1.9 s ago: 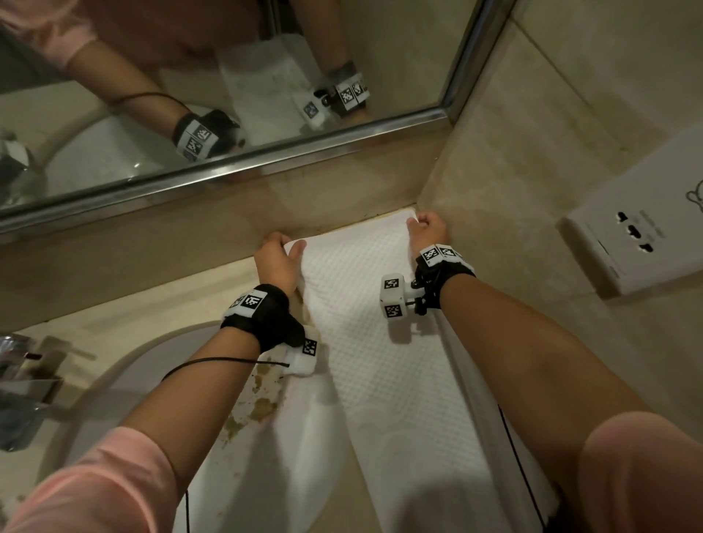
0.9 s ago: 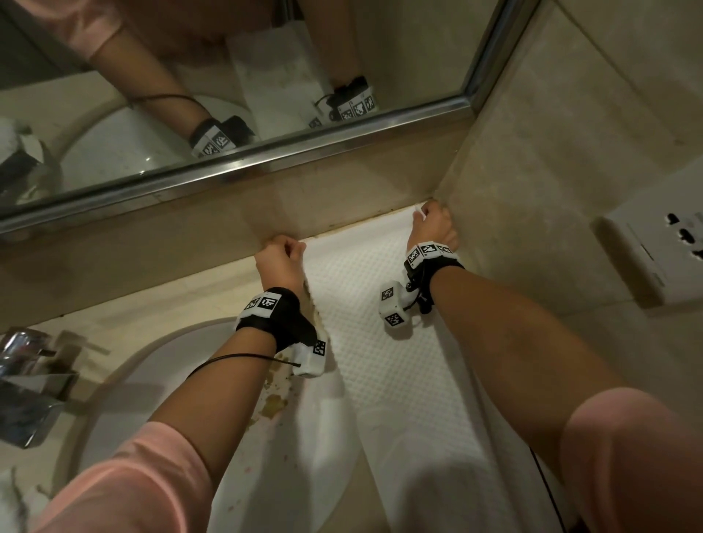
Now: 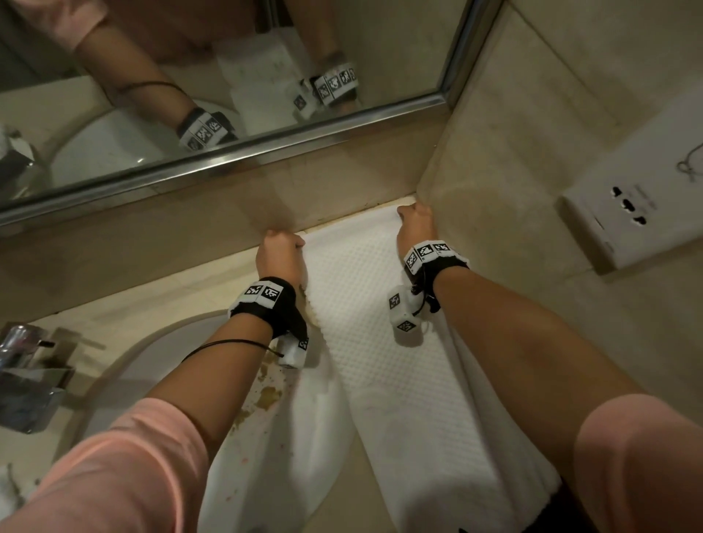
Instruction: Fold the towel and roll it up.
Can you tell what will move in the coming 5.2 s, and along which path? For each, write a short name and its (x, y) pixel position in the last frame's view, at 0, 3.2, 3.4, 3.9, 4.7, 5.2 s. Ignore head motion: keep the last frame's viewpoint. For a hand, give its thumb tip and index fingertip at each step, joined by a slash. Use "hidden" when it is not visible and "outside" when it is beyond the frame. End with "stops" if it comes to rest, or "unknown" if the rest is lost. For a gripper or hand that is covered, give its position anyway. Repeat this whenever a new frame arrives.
white textured towel: (401, 357) (414, 425) (414, 425) (414, 419) (399, 379) (399, 372)
left hand: (291, 245)/(300, 240) (351, 490)/(328, 450) (371, 494)/(369, 447) (356, 448)/(360, 433) (331, 288)/(340, 289) (309, 244)/(315, 235)
right hand: (415, 226)/(402, 211) (532, 478)/(540, 474) (530, 479)/(542, 466) (499, 433)/(500, 421) (434, 273)/(442, 285) (417, 231)/(419, 236)

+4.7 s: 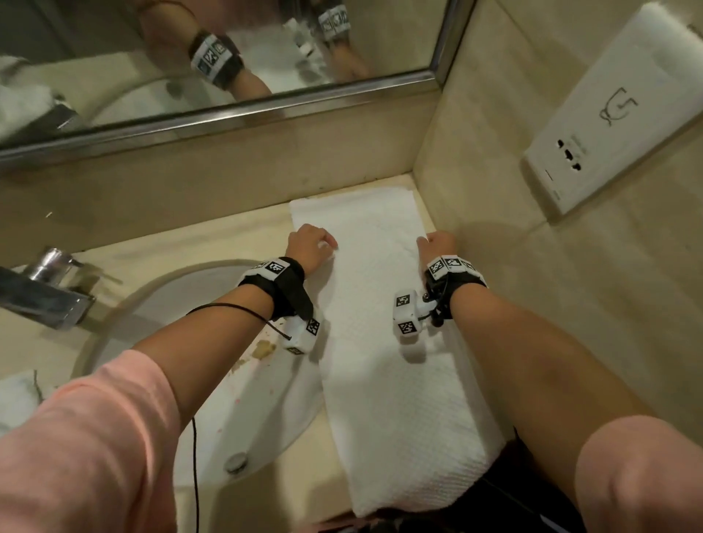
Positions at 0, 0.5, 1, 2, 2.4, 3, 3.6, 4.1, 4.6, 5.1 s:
white textured towel: (382, 335) (383, 331) (377, 317) (372, 322) (374, 321) (376, 327) (378, 340) (395, 377) (391, 385) (392, 384)
left hand: (326, 248)/(334, 250) (310, 208)/(316, 202) (297, 203)/(292, 200) (300, 211)/(304, 210) (295, 217)/(301, 214) (299, 227)/(295, 199) (328, 290)/(329, 265) (323, 416)/(325, 392) (337, 461)/(333, 462) (350, 452)/(343, 455)
right hand: (422, 242)/(427, 251) (410, 203)/(412, 210) (406, 176)/(406, 181) (405, 198)/(400, 194) (401, 193)/(394, 189) (404, 206)/(397, 186) (450, 330)/(443, 311) (485, 430)/(492, 417) (485, 449)/(502, 447) (515, 448)/(508, 443)

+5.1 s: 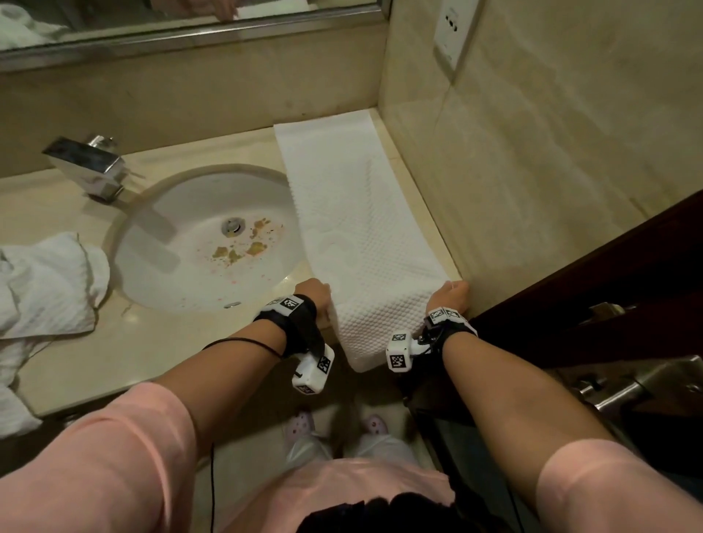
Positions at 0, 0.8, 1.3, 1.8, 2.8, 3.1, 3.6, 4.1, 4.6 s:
white textured towel: (354, 236) (353, 233) (347, 237) (343, 238) (339, 235) (340, 237) (347, 260) (358, 303) (359, 315)
left hand: (321, 283)/(317, 295) (346, 299)/(347, 298) (314, 305)/(299, 310) (297, 346)/(294, 355) (326, 347)/(324, 350) (331, 353)/(328, 349) (330, 359)/(331, 358) (339, 422)/(326, 413) (321, 438)/(324, 437)
right hand: (450, 284)/(447, 287) (447, 287)/(448, 294) (419, 309)/(420, 309) (405, 325)/(419, 320) (412, 335)/(416, 337) (419, 333)/(421, 338) (416, 331)/(416, 347) (411, 381)/(413, 387) (429, 400)/(445, 386)

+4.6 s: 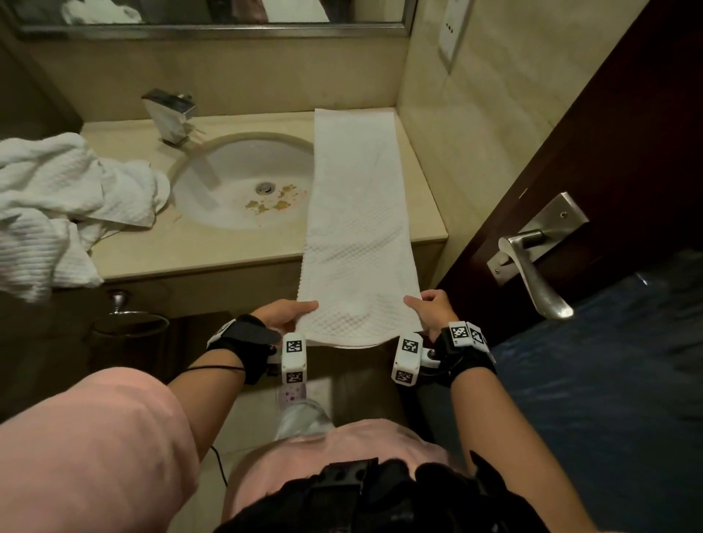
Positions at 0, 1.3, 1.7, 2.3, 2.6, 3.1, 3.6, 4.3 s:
left hand: (315, 309)/(317, 316) (308, 322)/(309, 330) (302, 317)/(308, 329) (308, 330)/(308, 337) (307, 332)/(306, 341) (302, 327)/(297, 322) (298, 328)/(308, 316) (289, 334)/(303, 322)
right hand: (404, 300)/(420, 297) (418, 303)/(415, 319) (409, 312)/(408, 315) (420, 314)/(416, 321) (423, 316)/(419, 323) (426, 318)/(427, 313) (425, 321)/(416, 314) (426, 326)/(416, 322)

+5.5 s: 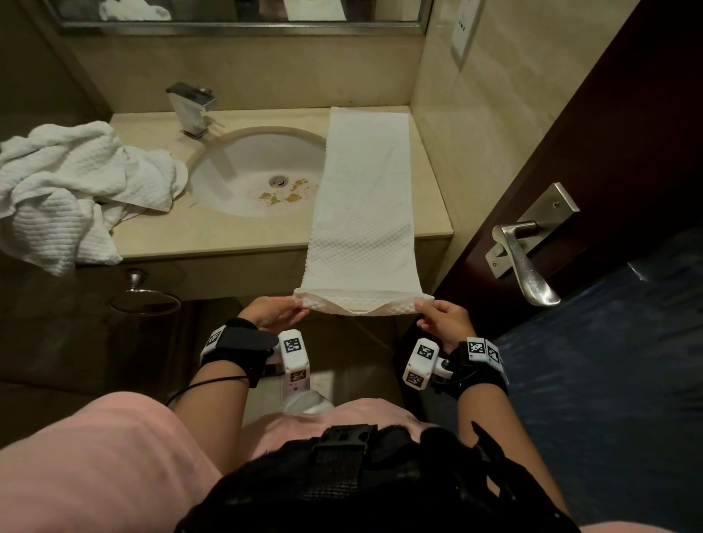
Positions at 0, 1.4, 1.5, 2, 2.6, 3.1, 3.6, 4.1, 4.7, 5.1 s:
left hand: (302, 302)/(308, 302) (304, 295)/(300, 295) (301, 296)/(298, 296) (297, 290)/(301, 280) (304, 286)/(305, 277) (303, 299)/(302, 282) (313, 286)/(303, 280) (308, 289)/(303, 290) (337, 299)/(320, 285) (365, 308)/(355, 281)
right hand: (416, 302)/(415, 304) (411, 301)/(408, 303) (409, 302)/(407, 305) (412, 303)/(417, 299) (414, 294)/(406, 294) (409, 308)/(406, 291) (408, 288)/(410, 294) (399, 292)/(401, 297) (396, 291)/(395, 296) (396, 287)/(397, 292)

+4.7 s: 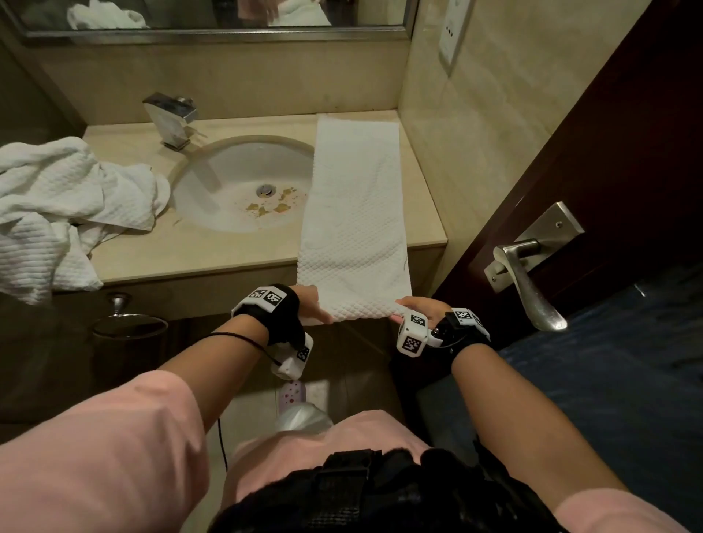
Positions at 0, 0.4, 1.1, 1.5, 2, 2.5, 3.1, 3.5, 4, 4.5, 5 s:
white textured towel: (355, 218) (354, 216) (353, 215) (352, 215) (351, 214) (352, 211) (353, 208) (352, 206) (352, 205) (352, 198) (352, 196)
left hand: (332, 318)/(314, 303) (362, 325)/(350, 297) (368, 318)/(346, 307) (357, 327)/(353, 294) (349, 311)/(348, 294) (351, 299)/(347, 283) (357, 302)/(352, 282) (352, 302)/(354, 273) (363, 296)/(353, 283) (359, 287)/(356, 270) (362, 293)/(357, 261)
right hand: (393, 307)/(392, 311) (393, 303)/(393, 306) (374, 314)/(376, 293) (376, 309)/(371, 300) (371, 311)/(371, 290) (360, 306)/(368, 287) (374, 292)/(373, 276) (370, 301)/(376, 287) (369, 296)/(371, 274) (364, 287)/(371, 268) (366, 279)/(369, 269)

